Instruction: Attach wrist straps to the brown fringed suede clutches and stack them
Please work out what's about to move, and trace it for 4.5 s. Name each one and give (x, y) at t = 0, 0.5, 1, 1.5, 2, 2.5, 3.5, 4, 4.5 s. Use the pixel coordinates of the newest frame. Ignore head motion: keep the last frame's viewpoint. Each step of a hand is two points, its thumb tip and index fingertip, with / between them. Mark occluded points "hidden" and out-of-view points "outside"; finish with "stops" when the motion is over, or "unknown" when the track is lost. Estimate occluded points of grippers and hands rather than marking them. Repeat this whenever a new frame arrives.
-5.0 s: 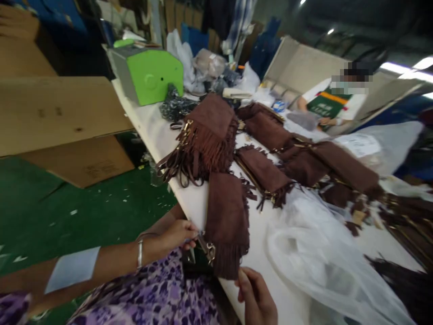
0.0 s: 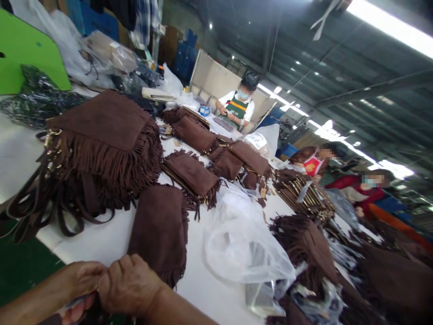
large translucent white plastic bag: (245, 246) (245, 246) (272, 232) (277, 230) (280, 234) (272, 234) stops
small clear plastic wrap: (80, 302) (87, 286) (93, 270) (100, 255) stops
right hand: (105, 283)/(110, 283) (188, 240)/(194, 221) (258, 230)/(255, 228) (272, 233)/(269, 226) (262, 238)/(255, 234) (254, 241)/(247, 238) (227, 276)/(229, 258) (228, 260)/(228, 248) (230, 250)/(234, 237)

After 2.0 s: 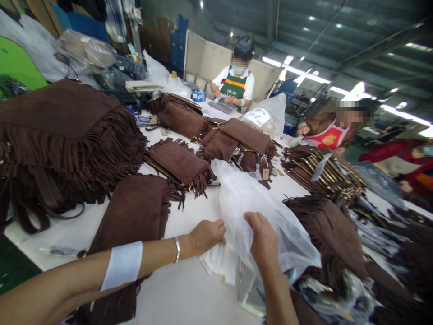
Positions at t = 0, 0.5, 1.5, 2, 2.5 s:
large translucent white plastic bag: (264, 217) (257, 217) (234, 216) stops
left hand: (224, 242)/(220, 236) (216, 237)/(217, 239) (211, 237)/(209, 243) (199, 258)/(209, 259) (133, 275)/(141, 279)
right hand: (251, 224)/(244, 219) (246, 228)/(238, 225) (206, 269)/(211, 249) (214, 251)/(216, 237) (210, 239)/(218, 224)

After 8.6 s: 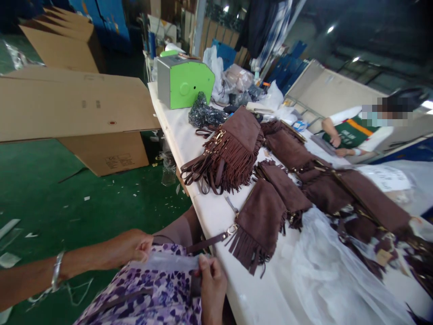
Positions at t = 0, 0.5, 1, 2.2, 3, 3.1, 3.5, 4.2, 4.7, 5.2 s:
brown fringed suede clutch with strap: (260, 221) (260, 221) (259, 216) (262, 219) (263, 219) (263, 218) (251, 217) stops
translucent wrapping strip: (169, 262) (166, 258) (168, 247) (181, 257) (198, 246) (198, 246) (182, 237) (187, 240) (192, 241) (194, 238)
left hand: (148, 257)/(144, 258) (185, 259)/(184, 256) (174, 244)/(174, 247) (197, 249)/(195, 256) (217, 238)/(212, 243) (216, 238)/(211, 241) (194, 231)/(188, 236) (208, 227)/(206, 233) (214, 229)/(210, 234) (213, 222)/(206, 236)
right hand: (202, 257)/(201, 273) (198, 251)/(195, 266) (202, 242)/(203, 240) (207, 244)/(199, 247) (229, 237)/(230, 231) (229, 237)/(228, 231) (221, 235)/(216, 224) (218, 232)/(212, 230) (216, 233)/(212, 237) (226, 227)/(222, 231)

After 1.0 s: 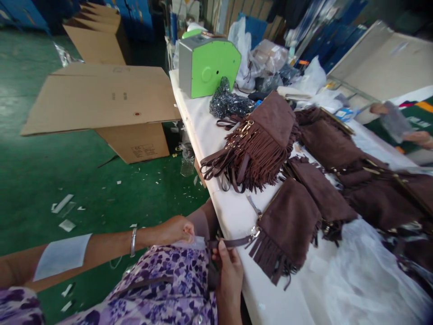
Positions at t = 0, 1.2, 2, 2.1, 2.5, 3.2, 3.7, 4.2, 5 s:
brown fringed suede clutch with strap: (287, 224) (291, 229) (290, 227) (290, 226) (276, 223) stops
translucent wrapping strip: (186, 243) (198, 256) (214, 247) (214, 247) (198, 235) (203, 239) (208, 242) (210, 239) (209, 245)
left hand: (191, 241)/(191, 243) (215, 250)/(212, 256) (236, 242)/(230, 245) (235, 241)/(229, 243) (212, 231)/(206, 235) (227, 228)/(224, 234) (233, 232)/(229, 235) (232, 224)/(224, 236) (225, 242)/(224, 244)
right hand: (220, 244)/(221, 241) (225, 247)/(217, 247) (250, 242)/(250, 234) (250, 242)/(248, 234) (241, 238)/(235, 226) (238, 235)/(231, 232) (236, 236)/(231, 240) (247, 231)/(242, 234) unknown

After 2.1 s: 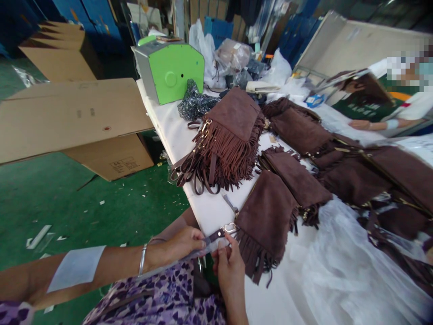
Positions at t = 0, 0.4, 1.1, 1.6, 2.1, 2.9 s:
brown fringed suede clutch with strap: (265, 219) (251, 219) stops
translucent wrapping strip: (189, 256) (171, 247) (177, 250) (181, 253) (184, 249) (182, 255)
left hand: (208, 246)/(204, 249) (184, 240)/(180, 245) (201, 233)/(200, 239) (206, 237)/(203, 241) (205, 228)/(200, 243) (197, 249)/(196, 251)
right hand: (224, 244)/(226, 235) (215, 242)/(210, 229) (212, 239)/(206, 236) (208, 241)/(205, 245) (221, 233)/(217, 236) unknown

